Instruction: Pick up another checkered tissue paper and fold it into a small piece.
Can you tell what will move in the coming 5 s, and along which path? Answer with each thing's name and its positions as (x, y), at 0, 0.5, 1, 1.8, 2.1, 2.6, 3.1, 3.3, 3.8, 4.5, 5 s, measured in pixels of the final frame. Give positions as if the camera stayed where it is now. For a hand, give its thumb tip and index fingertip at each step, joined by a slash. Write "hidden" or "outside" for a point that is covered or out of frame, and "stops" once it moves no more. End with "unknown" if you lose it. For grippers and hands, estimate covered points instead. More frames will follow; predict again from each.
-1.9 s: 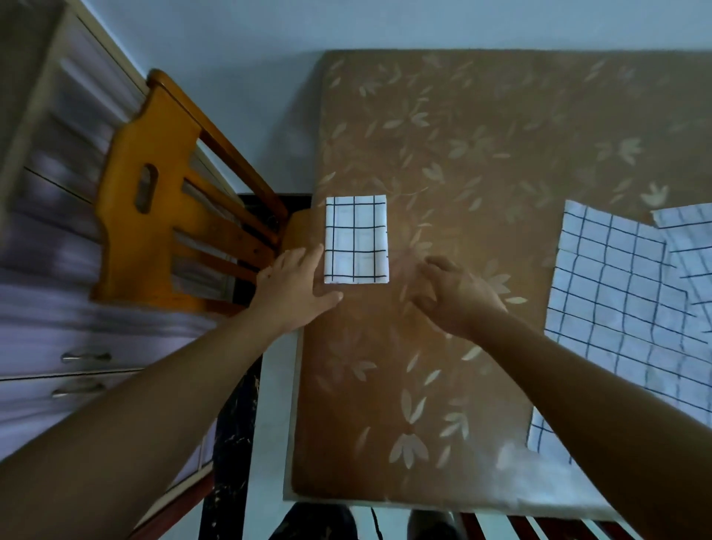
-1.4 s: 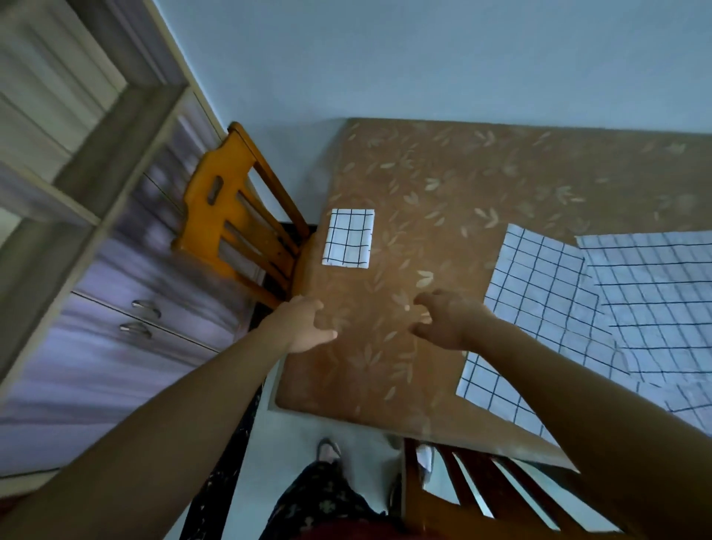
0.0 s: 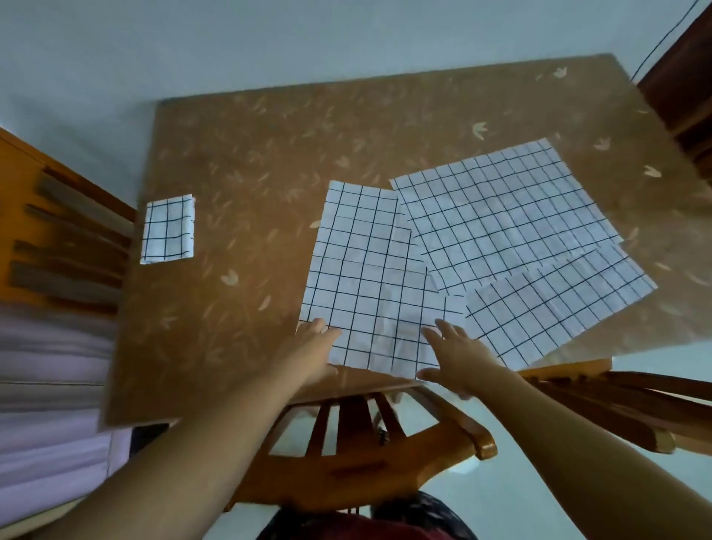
white checkered tissue paper: (373, 284) (373, 284) (373, 286) (345, 243) (334, 207) (251, 210) (296, 206) (318, 220) (329, 242) (306, 232) (279, 273)
left hand: (331, 368)/(337, 333) (325, 368)/(337, 335) (308, 367)/(318, 363) (260, 252)/(263, 251) (188, 188)/(195, 192) (186, 159)/(183, 107) (166, 275)/(156, 242) (160, 263)/(159, 241) (150, 216)/(145, 240) (235, 199)/(270, 197) (224, 224)/(194, 239)
right hand: (416, 374)/(422, 323) (423, 388)/(403, 342) (427, 396)/(415, 372) (398, 199)/(392, 195) (405, 131)/(401, 130) (240, 123)/(212, 129) (374, 40)/(381, 87) (422, 58)/(429, 111) (420, 137)/(427, 183) (273, 222)/(272, 195) (296, 252)/(272, 190)

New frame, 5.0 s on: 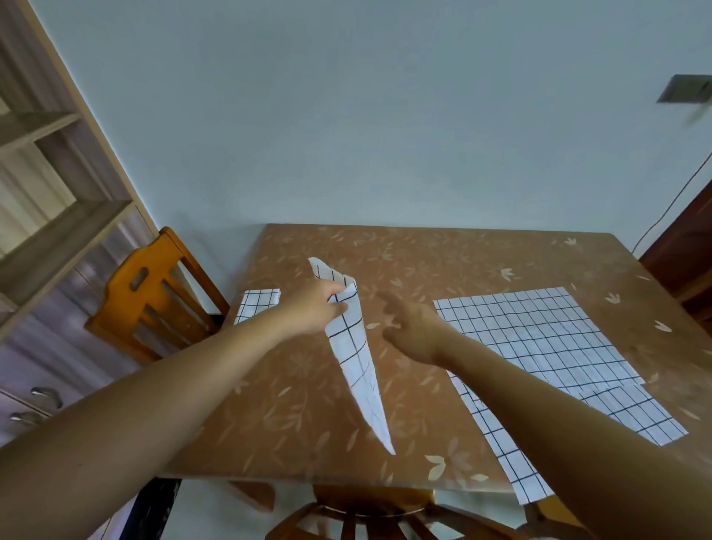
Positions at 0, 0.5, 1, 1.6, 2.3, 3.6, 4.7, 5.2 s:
white checkered tissue paper: (354, 351) (315, 360) (268, 341) (262, 346) (355, 365) (409, 330) (419, 355) (373, 323)
left hand: (344, 304)/(327, 310) (290, 303)/(305, 310) (210, 290)/(215, 288) (206, 306)/(211, 283) (360, 239)/(357, 246) (303, 267)/(300, 270) (408, 270)/(408, 261) (348, 253)/(354, 248)
right hand: (387, 328)/(376, 289) (351, 306)/(330, 279) (336, 284)/(335, 284) (308, 288)/(294, 282) (415, 325)/(434, 346) (504, 279)/(509, 286) (512, 275)/(480, 316) (472, 281)/(424, 309)

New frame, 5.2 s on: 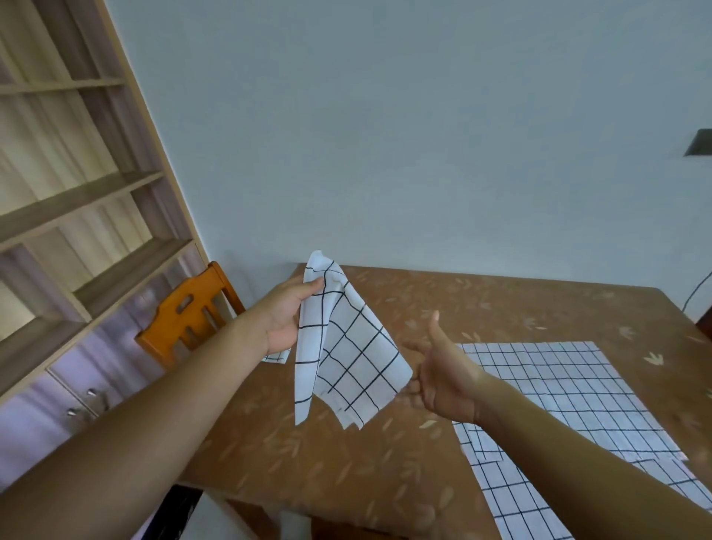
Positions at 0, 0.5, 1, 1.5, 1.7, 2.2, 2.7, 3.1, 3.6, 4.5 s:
white checkered tissue paper: (345, 345) (378, 354) (394, 336) (381, 342) (368, 347) (387, 338) (377, 352) (379, 355) (380, 352) (393, 352)
left hand: (326, 282)/(335, 279) (324, 294)/(334, 297) (339, 297)/(343, 291) (346, 294)/(349, 300) (381, 298)/(381, 302) (334, 303)/(340, 292) (353, 311)/(349, 305) (333, 331)/(346, 321) (318, 309)/(338, 324) (366, 329)/(350, 292)
right hand: (436, 313)/(401, 340) (440, 303)/(438, 289) (448, 310)/(445, 295) (446, 330)/(449, 327) (398, 339)/(393, 320) (423, 298)/(408, 299) (421, 321)/(414, 315) (439, 335)/(424, 329) (447, 342)/(447, 357) (436, 326)/(423, 326)

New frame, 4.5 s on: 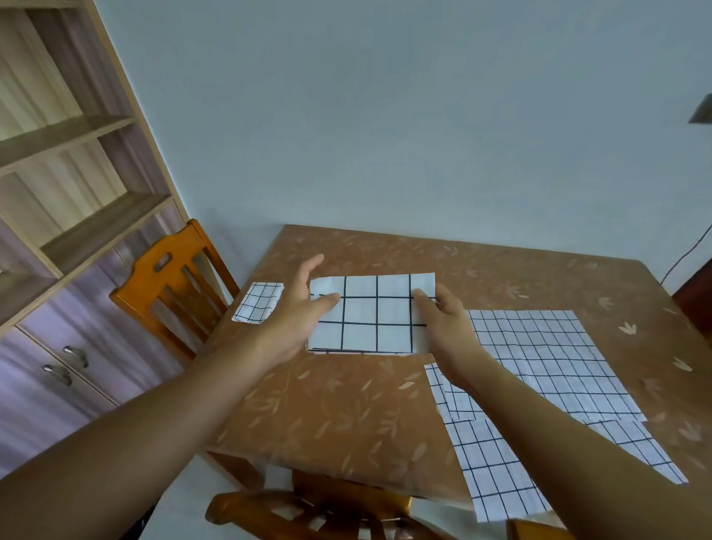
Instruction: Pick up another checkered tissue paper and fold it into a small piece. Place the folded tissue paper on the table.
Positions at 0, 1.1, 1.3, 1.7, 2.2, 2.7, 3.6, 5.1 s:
white checkered tissue paper: (370, 315) (346, 402) (348, 411) stops
left hand: (345, 291)/(329, 252) (312, 406)/(320, 386) (313, 415)/(321, 394) (331, 405)/(332, 380) (346, 423)/(344, 393) (337, 428)/(338, 394) (335, 367)/(336, 357) (460, 437)/(471, 422)
right hand: (418, 290)/(404, 290) (385, 415)/(382, 388) (384, 425)/(382, 399) (362, 415)/(365, 394) (350, 422)/(360, 397) (351, 429)/(363, 398) (387, 386)/(400, 377) (504, 458)/(511, 439)

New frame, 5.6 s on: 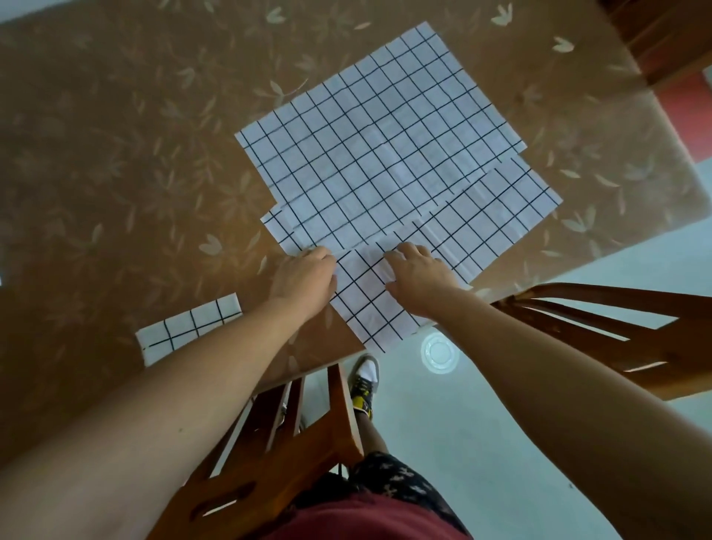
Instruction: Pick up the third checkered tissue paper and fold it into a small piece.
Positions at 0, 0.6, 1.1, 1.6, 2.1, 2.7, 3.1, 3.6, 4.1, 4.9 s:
white checkered tissue paper: (376, 143) (364, 188) (324, 212) (239, 237) (105, 191) (110, 216) (110, 261) (77, 252) (87, 222) (34, 228)
left hand: (330, 273)/(331, 267) (277, 295)/(286, 277) (232, 285)/(235, 291) outside/(10, 290) outside outside outside outside outside outside
right hand: (389, 282)/(388, 251) (366, 262)/(356, 260) (362, 270)/(356, 270) (326, 209)/(321, 216) (14, 115)/(29, 120) outside outside outside outside outside

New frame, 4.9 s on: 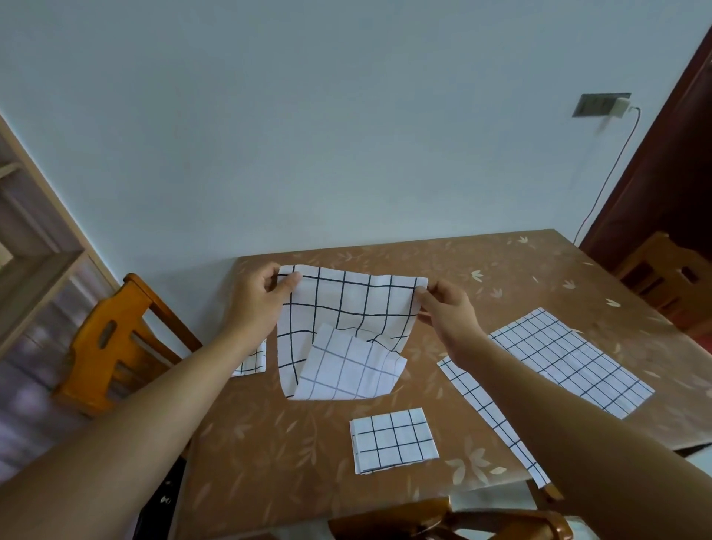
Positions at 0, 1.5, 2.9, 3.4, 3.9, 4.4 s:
white checkered tissue paper: (347, 332) (339, 344) (327, 334) (343, 333) (351, 324) (358, 329)
left hand: (298, 269)/(280, 292) (324, 263)/(329, 266) (266, 256)/(270, 256) (271, 257)/(275, 257) (276, 255)/(279, 255) (286, 257)/(292, 259)
right hand: (421, 291)/(412, 297) (438, 318)/(432, 337) (454, 343)/(441, 327) (460, 330)/(449, 319) (463, 330)/(453, 321) (451, 344)/(453, 336)

